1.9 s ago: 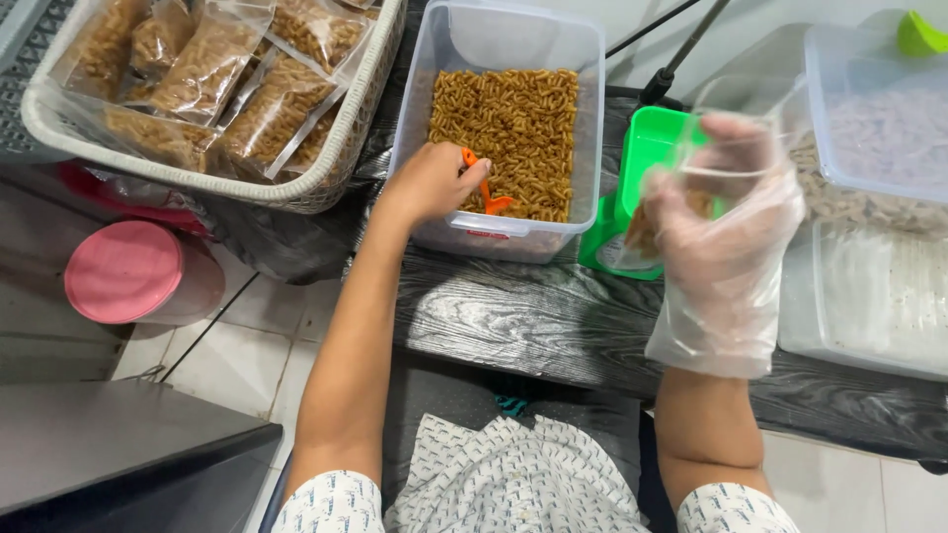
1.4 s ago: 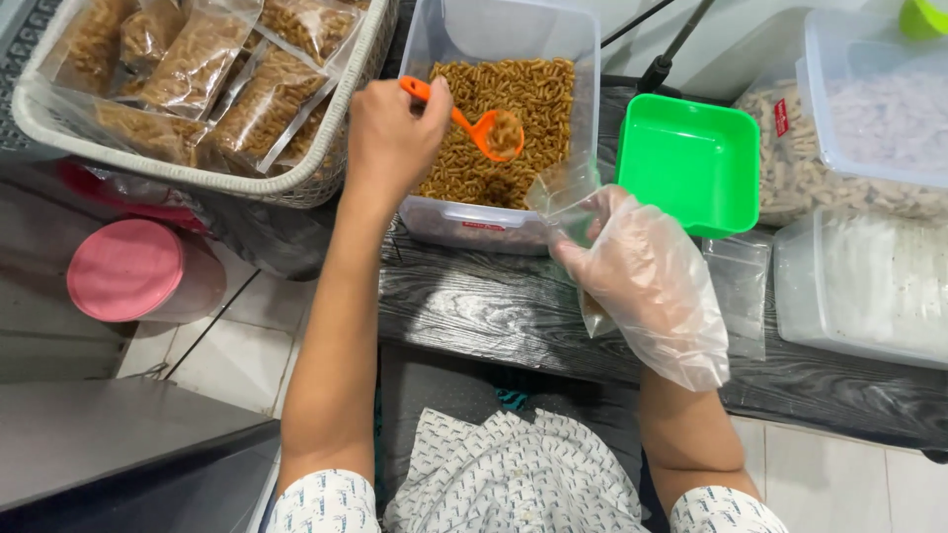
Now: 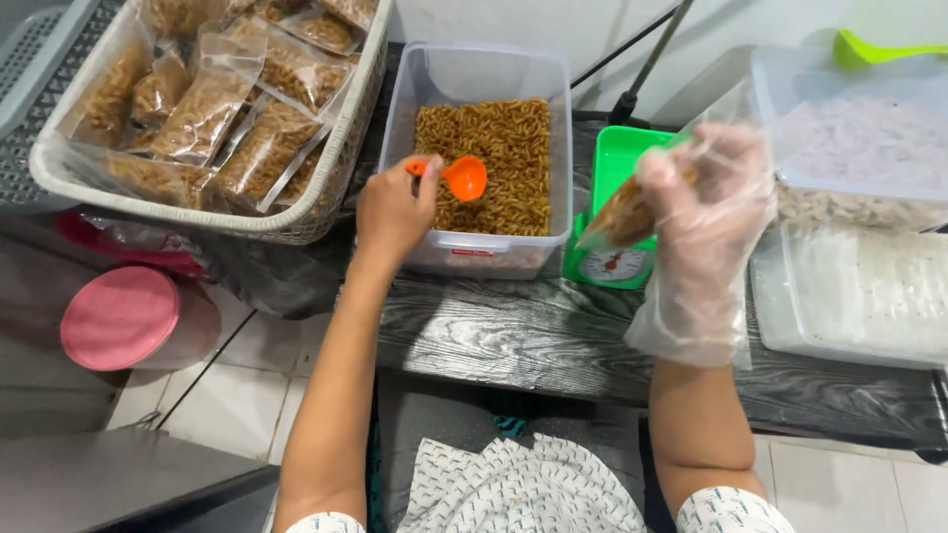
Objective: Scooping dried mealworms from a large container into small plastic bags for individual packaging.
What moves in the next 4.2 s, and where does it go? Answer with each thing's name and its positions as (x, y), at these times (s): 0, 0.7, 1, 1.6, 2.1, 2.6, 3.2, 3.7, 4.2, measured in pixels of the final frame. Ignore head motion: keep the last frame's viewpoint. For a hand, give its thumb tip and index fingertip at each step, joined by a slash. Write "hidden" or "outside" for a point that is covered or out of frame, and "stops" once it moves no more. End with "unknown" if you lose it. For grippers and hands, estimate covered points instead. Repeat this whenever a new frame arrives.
orange plastic scoop: (450, 173) (455, 208) (460, 209) (461, 211) (464, 218) (467, 221) (468, 174) (505, 184) (584, 188)
small clear zip bag of mealworms: (652, 192) (674, 163) (668, 169) (674, 168) (673, 171) (677, 160) (560, 237) (557, 241) (602, 212)
left hand: (439, 164)/(435, 169) (456, 186)/(440, 199) (458, 185)/(444, 197) (458, 182)/(436, 208) (465, 195)/(433, 218) (464, 189)/(429, 220) (434, 133)/(435, 192) (481, 162)/(462, 214) (551, 259)/(572, 204)
right hand: (636, 150)/(692, 125) (647, 131)/(716, 96) (640, 147)/(737, 99) (682, 134)/(796, 98) (631, 147)/(739, 108) (670, 127)/(697, 105) (548, 237)/(578, 201) (530, 241)/(576, 218) (562, 192)/(606, 174)

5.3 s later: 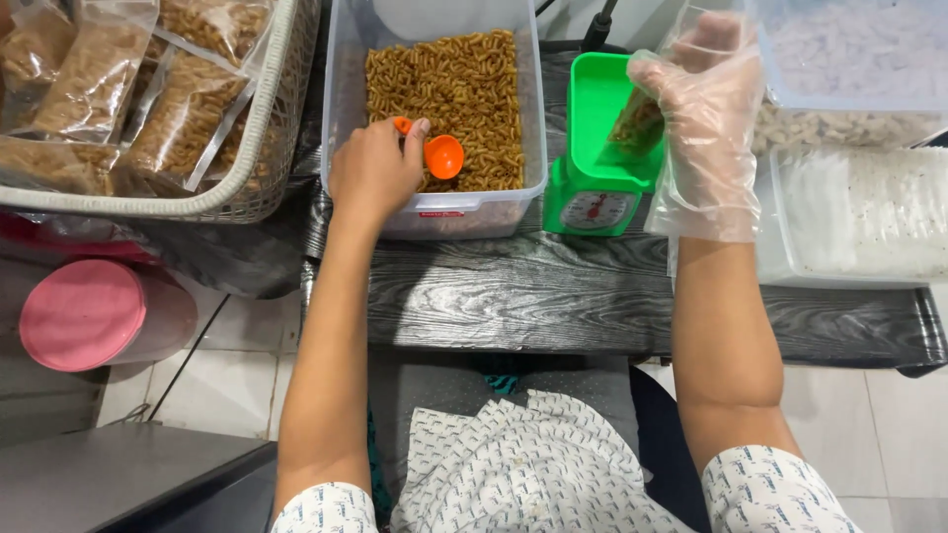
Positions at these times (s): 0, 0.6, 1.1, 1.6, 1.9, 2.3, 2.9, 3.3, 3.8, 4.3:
orange plastic scoop: (431, 147) (432, 170) (427, 171) (440, 176) (439, 173) (424, 131) (500, 162) (547, 171) (425, 108) (423, 170)
small clear zip bag of mealworms: (655, 101) (655, 93) (635, 80) (639, 106) (615, 166) (575, 227) (544, 228) (571, 198) (650, 151) (657, 102)
left hand: (422, 124)/(401, 165) (424, 137)/(403, 174) (436, 147)/(397, 178) (442, 148)/(407, 182) (434, 135)/(404, 177) (378, 90)/(397, 136) (480, 169)/(491, 168) (540, 236)/(546, 183) (392, 113)/(400, 105) (407, 131)/(389, 168)
right hand: (633, 65)/(698, 25) (639, 57)/outside (612, 74)/(655, 43) (644, 50)/(683, 39) (585, 144)/(609, 105) (545, 222)/(558, 187) (520, 210)/(529, 163) (515, 222)/(551, 161) (642, 108)/(694, 91) (642, 60)/(687, 44)

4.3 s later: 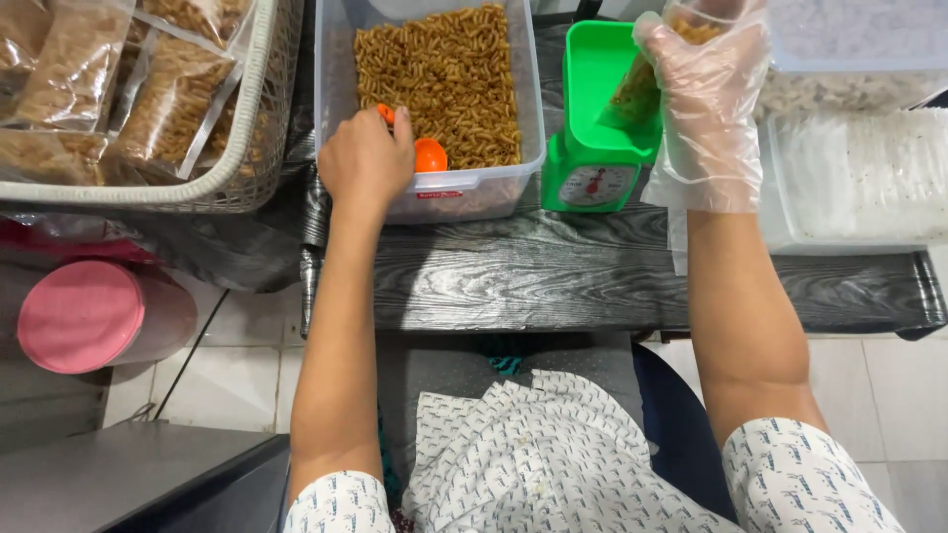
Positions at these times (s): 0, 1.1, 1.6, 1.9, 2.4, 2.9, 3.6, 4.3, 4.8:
orange plastic scoop: (419, 147) (419, 154) (430, 167) (428, 164) (437, 174) (438, 160) (437, 165) (410, 153) (429, 145)
small clear zip bag of mealworms: (659, 62) (663, 50) (666, 47) (656, 54) (632, 134) (612, 202) (568, 234) (567, 235) (552, 239)
left hand: (401, 106)/(384, 147) (418, 129)/(392, 174) (416, 120)/(403, 173) (420, 121)/(400, 168) (418, 119)/(402, 161) (433, 129)/(392, 169) (407, 146)/(403, 166) (371, 156)/(378, 165) (426, 154)/(425, 137)
right hand: (643, 17)/outside (658, 29)/outside (687, 15)/outside (665, 14)/outside unknown

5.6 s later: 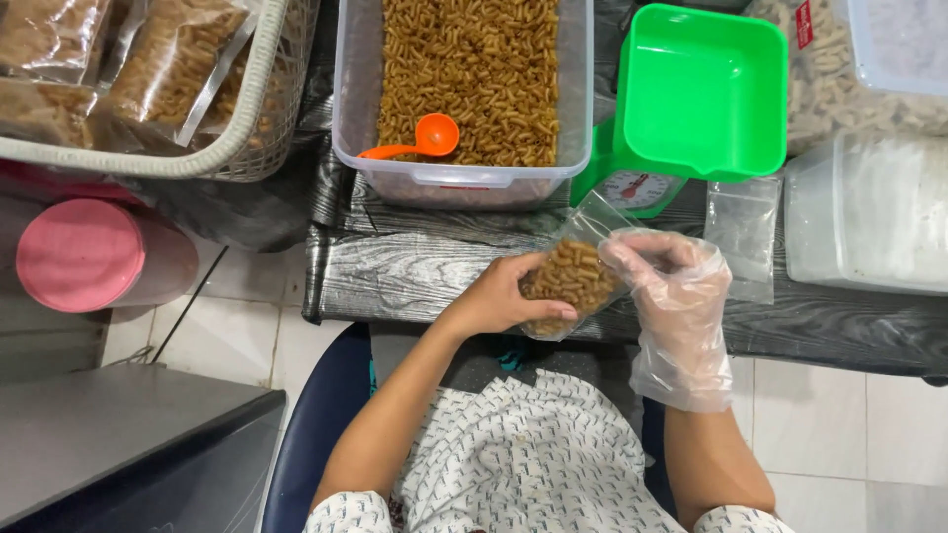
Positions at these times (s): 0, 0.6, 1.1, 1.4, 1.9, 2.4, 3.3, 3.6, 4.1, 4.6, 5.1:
small clear zip bag of mealworms: (573, 275) (545, 275) (538, 294) (532, 296) (529, 290) (528, 292) (529, 295) (530, 297) (525, 299) (523, 302) (521, 311)
left hand: (573, 318)/(568, 267) (554, 305)/(538, 274) (542, 252)/(531, 256) (534, 249)/(531, 250) (519, 241)/(520, 234) (520, 244)/(524, 236) (519, 242)/(522, 243) (520, 241)/(522, 247) (518, 243)/(522, 245) stops
right hand: (603, 246)/(623, 234) (555, 233)/(563, 223) (542, 240)/(544, 245) (545, 240)/(548, 250) (553, 236)/(556, 250) (543, 240)/(546, 247) (546, 242)/(543, 247) (549, 242)/(545, 249) (542, 246)/(539, 248) stops

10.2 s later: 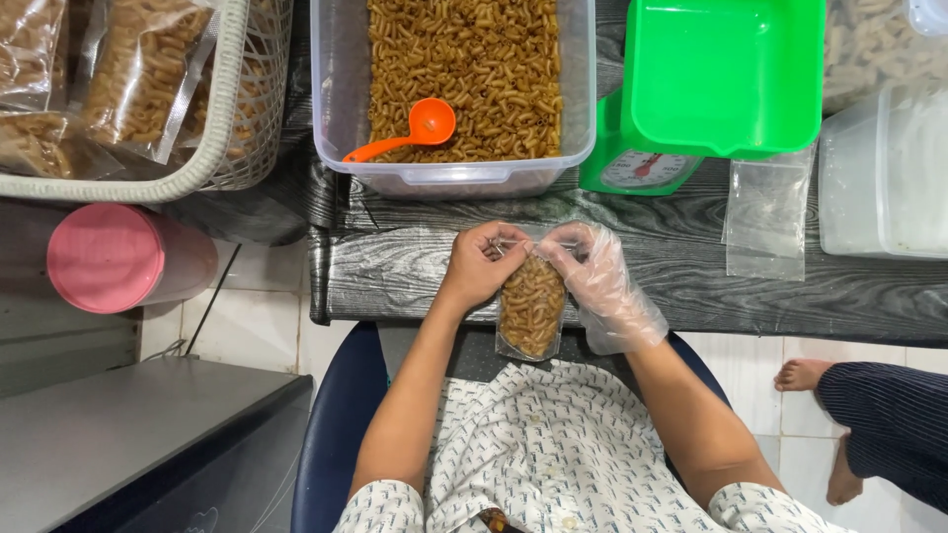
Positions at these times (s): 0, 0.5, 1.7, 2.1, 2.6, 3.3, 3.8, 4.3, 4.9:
left hand: (528, 244)/(528, 233) (520, 243)/(521, 234) (518, 231)/(524, 231) (519, 229)/(524, 232) (519, 224)/(521, 217) (515, 225)/(515, 222) (520, 226)/(518, 220) stops
right hand: (539, 244)/(543, 241) (540, 239)/(548, 239) (553, 234)/(565, 235) (548, 231)/(557, 236) (555, 220)/(562, 228) (553, 225)/(561, 234) (559, 221)/(564, 231) (556, 225)/(564, 236) (550, 223)/(549, 236)

